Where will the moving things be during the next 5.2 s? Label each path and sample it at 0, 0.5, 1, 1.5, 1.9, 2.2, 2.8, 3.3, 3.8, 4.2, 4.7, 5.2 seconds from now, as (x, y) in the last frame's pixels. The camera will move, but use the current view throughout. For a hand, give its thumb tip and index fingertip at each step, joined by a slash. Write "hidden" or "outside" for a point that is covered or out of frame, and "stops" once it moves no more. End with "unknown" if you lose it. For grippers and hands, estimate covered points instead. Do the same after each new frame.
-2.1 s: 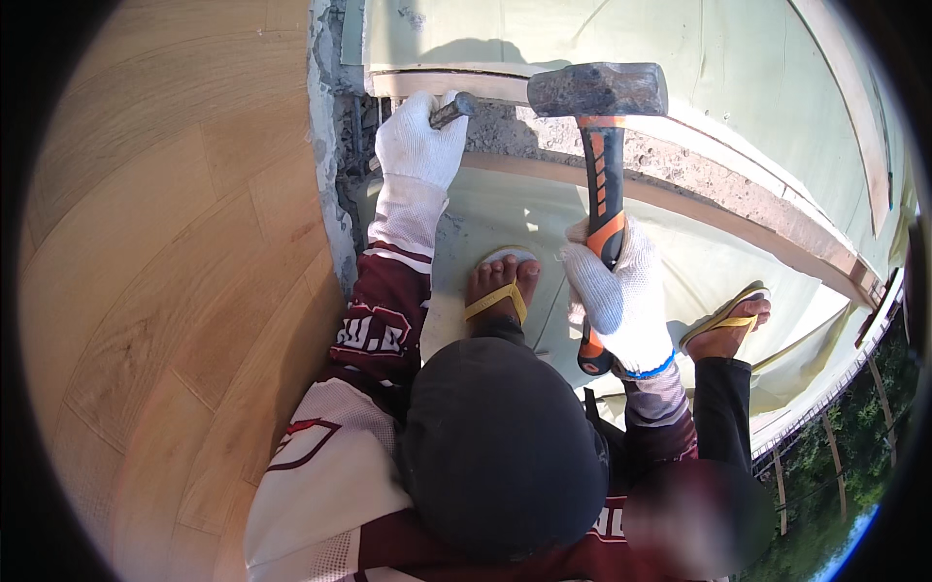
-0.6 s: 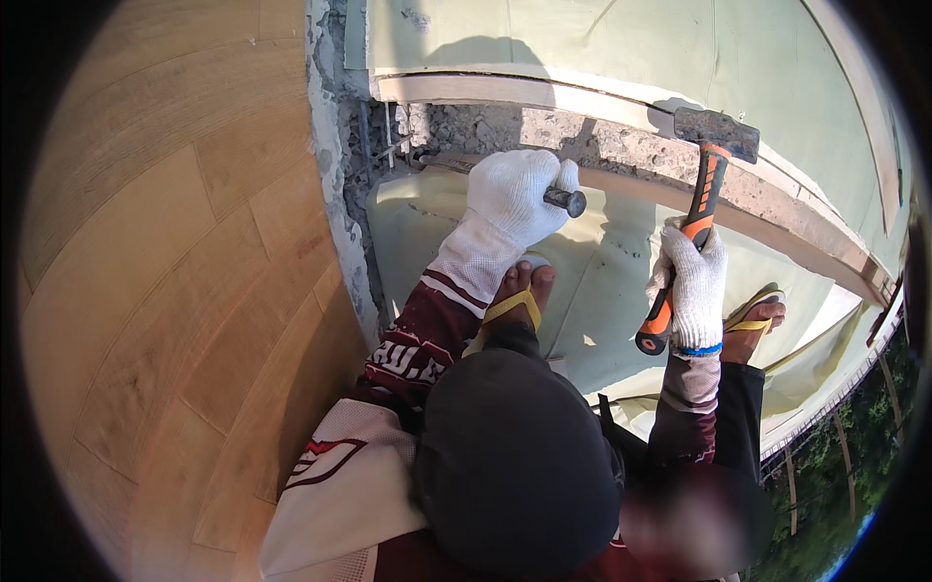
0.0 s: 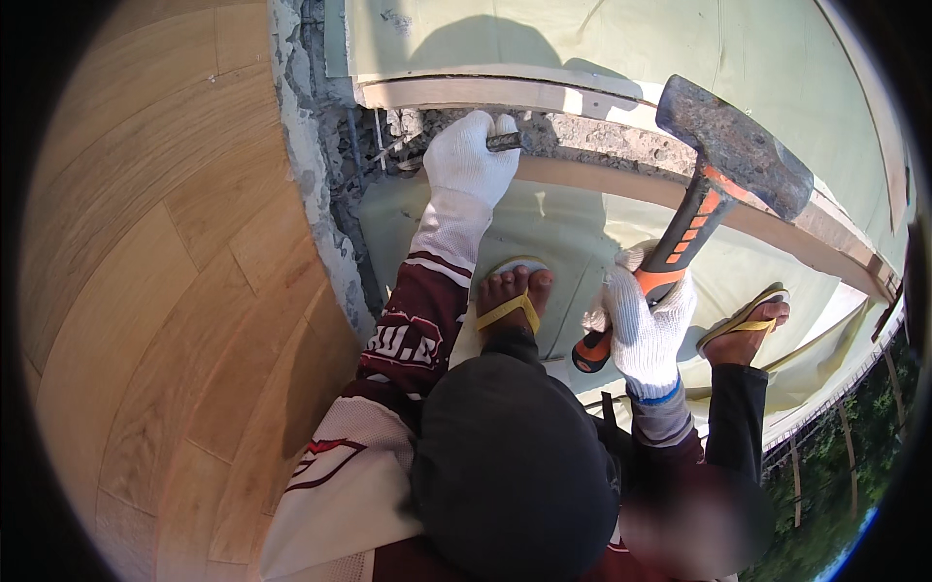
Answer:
sledgehammer with orange and black handle: (689, 226) (705, 76) (681, 14) stops
steel rebar chisel: (492, 144) (575, 204) (632, 208) (747, 260) (588, 208) (553, 159) (491, 123) (496, 96) (521, 123) (479, 113) stops
left hand: (512, 120)/(492, 141) (590, 193)/(571, 193) (694, 290)/(696, 262) (760, 435)/(769, 421) (669, 273)/(670, 250) (509, 352)/(494, 318) (449, 416)/(441, 403) (446, 409)/(432, 393) (461, 420)/(445, 403) (459, 425)/(444, 408) (450, 423)/(439, 407) (448, 422)/(439, 407)
right hand: (608, 269)/(621, 251) (680, 130)/(702, 112) (727, 183)/(728, 144) (783, 455)/(818, 388) (701, 292)/(698, 271) (595, 179)/(600, 170) (513, 134)/(518, 126) (514, 111)/(518, 99) (557, 132)/(554, 121) (502, 127)/(500, 107) (499, 124)/(497, 106) (492, 126)/(496, 116)

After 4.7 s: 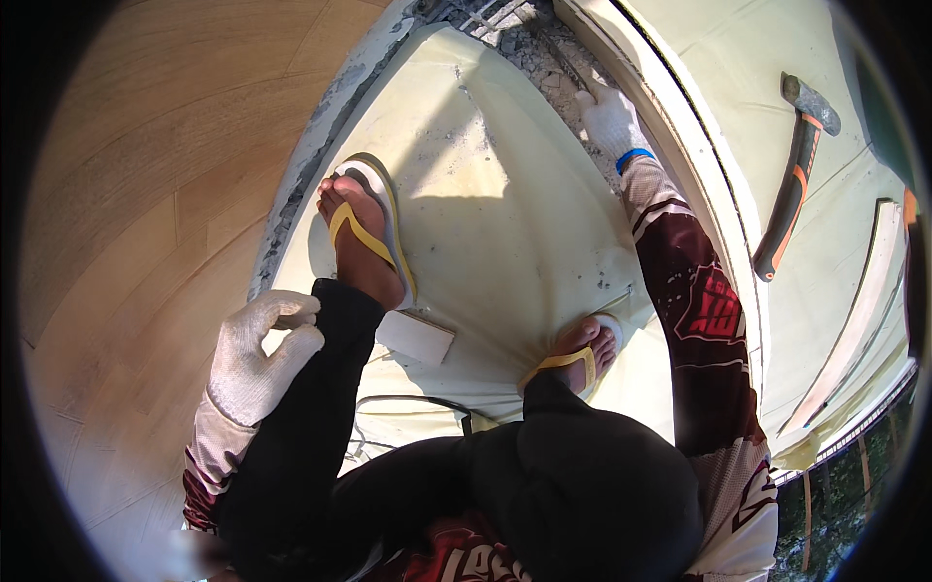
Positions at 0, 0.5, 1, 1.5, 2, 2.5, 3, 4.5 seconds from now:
steel rebar chisel: (568, 68) (559, 67) (548, 73) (549, 87) (522, 63) (535, 62) (533, 54) (543, 39)
left hand: (316, 341)/(314, 312) (312, 337)/(311, 312) (305, 334)/(305, 311) (309, 329)/(309, 309) (300, 327)/(301, 308) (297, 313)/(294, 293) stops
right hand: (575, 93)/(582, 81) (565, 90)/(571, 87) (556, 98)/(559, 95) (574, 109)/(575, 109) (551, 97)/(554, 96) (559, 98)/(557, 95) (553, 80)/(562, 81) (542, 65)/(550, 67)

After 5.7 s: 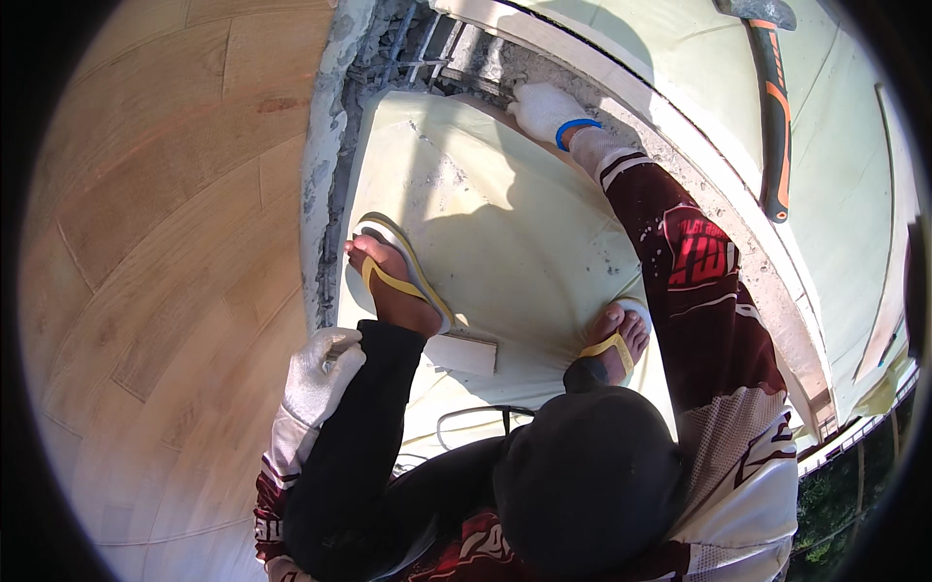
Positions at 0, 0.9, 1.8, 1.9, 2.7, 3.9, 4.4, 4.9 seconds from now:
steel rebar chisel: (489, 87) (484, 74) (478, 77) (504, 89) (491, 72) (542, 61) (587, 133) (539, 103)
right hand: (513, 102)/(525, 100) (518, 91)/(519, 86) (498, 101)/(508, 95) (528, 110)/(537, 104) (513, 97)/(521, 98) (548, 87)/(566, 87) (615, 151)/(624, 139) (563, 116)/(574, 106)

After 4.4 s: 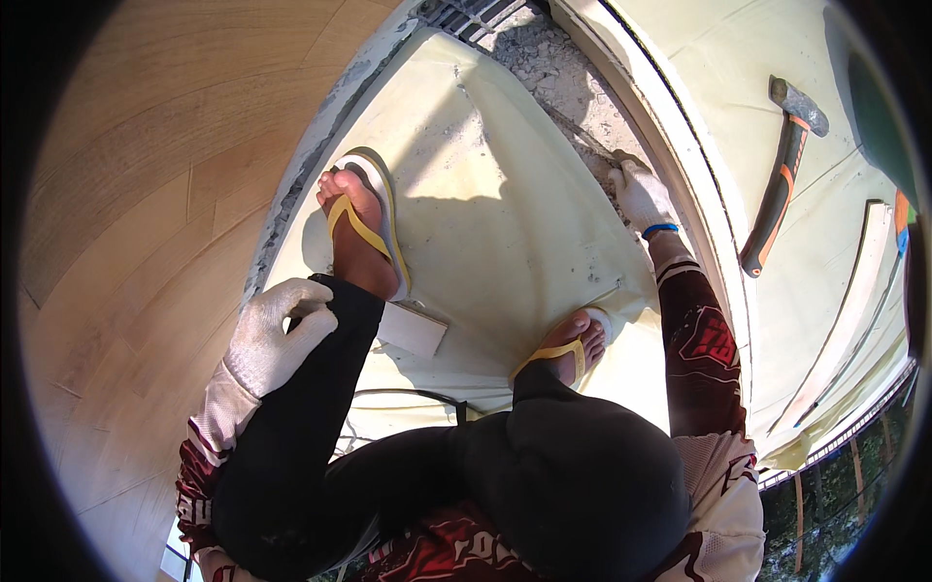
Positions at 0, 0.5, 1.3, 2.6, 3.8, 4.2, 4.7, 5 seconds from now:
steel rebar chisel: (590, 143) (556, 99) (518, 53) (518, 40) (528, 43) (529, 57) (536, 67) (529, 77)
left hand: (328, 321)/(327, 298) (326, 322)/(328, 298) (307, 316)/(308, 295) (295, 312)/(300, 291) (314, 313)/(315, 290) (314, 313)/(317, 291) (302, 311)/(304, 290) (302, 302)/(304, 284)
right hand: (612, 168)/(621, 160) (576, 119)/(587, 114) (531, 71)/(541, 74) (522, 67)/(530, 77) (540, 86)/(539, 88) (535, 95)/(538, 102) (548, 104)/(553, 113) (549, 100)/(551, 102)

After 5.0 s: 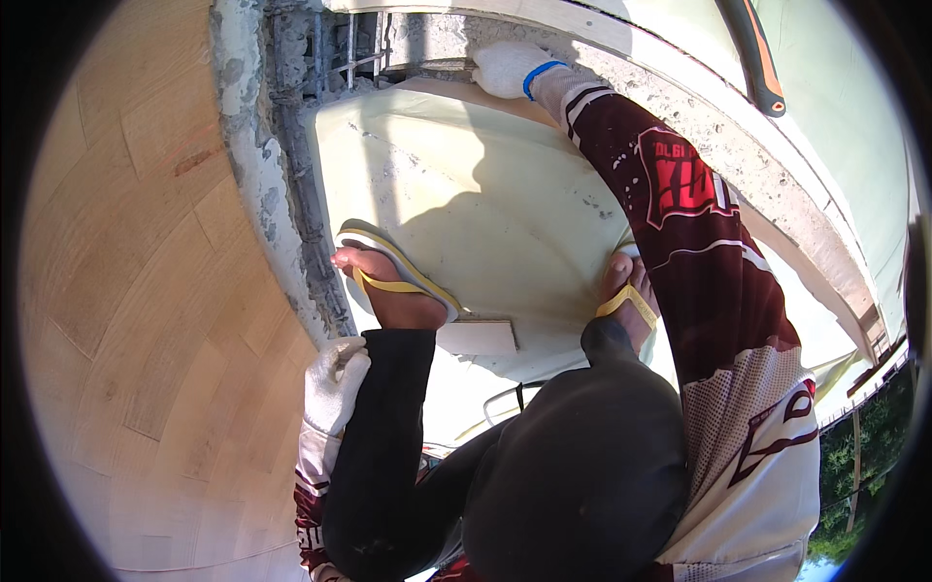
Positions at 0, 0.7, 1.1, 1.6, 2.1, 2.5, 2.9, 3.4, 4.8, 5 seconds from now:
steel rebar chisel: (451, 65) (438, 69) (466, 65) (451, 40) (438, 55) (465, 60) (467, 62) (480, 61) (468, 52) (471, 38)
left hand: (362, 357)/(360, 343) (368, 362)/(366, 348) (373, 361)/(370, 344) (370, 361)/(366, 346) (365, 361)/(359, 345) (380, 357)/(372, 340) (379, 361)/(374, 342) (384, 361)/(380, 345) stops
right hand: (481, 72)/(489, 70) (473, 75)/(485, 71) (502, 75)/(515, 71) (479, 65)/(491, 58) (470, 67)/(486, 59) (493, 69)/(510, 56) (495, 67)/(508, 56) (502, 57)/(521, 52) (498, 68)/(508, 55) (500, 63)/(513, 52)

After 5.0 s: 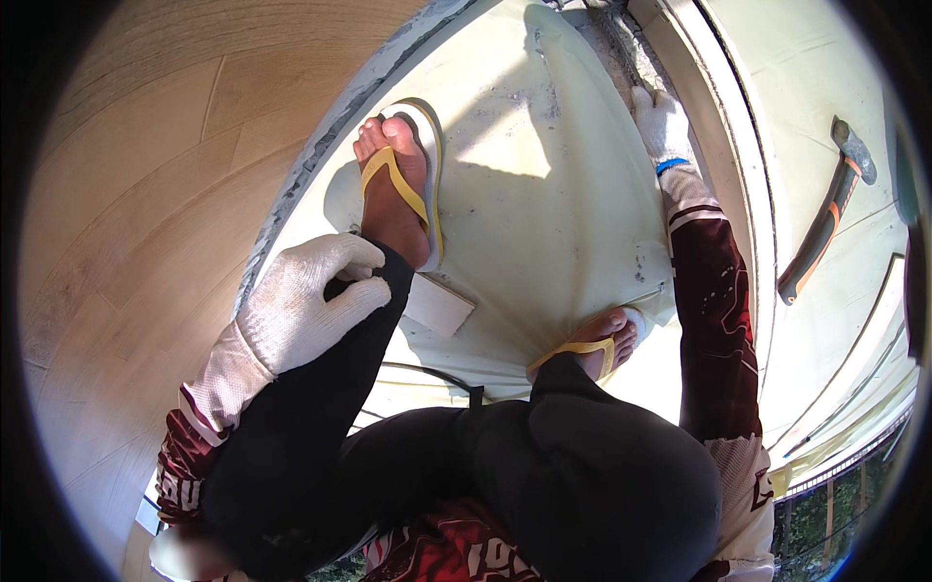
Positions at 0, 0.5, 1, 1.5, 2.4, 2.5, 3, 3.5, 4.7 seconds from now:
steel rebar chisel: (626, 61) (648, 58) (635, 60) (628, 53) (636, 51) (625, 57) (646, 54) (645, 84) (676, 248)
left hand: (376, 291)/(371, 262) (387, 292)/(383, 264) (395, 295)/(388, 272) (393, 297)/(391, 264) (394, 296)/(388, 271) (392, 290)/(385, 266) (392, 296)/(386, 272) (441, 282)/(427, 244) (585, 55)/(580, 46)
right hand: (630, 99)/(639, 98) (646, 87)/(651, 95) (643, 94)/(643, 107) (636, 87)/(631, 104) (634, 85)/(634, 99) (629, 87)/(634, 101) (641, 85)/(646, 103) (654, 121)/(659, 136) (671, 276)/(679, 277)

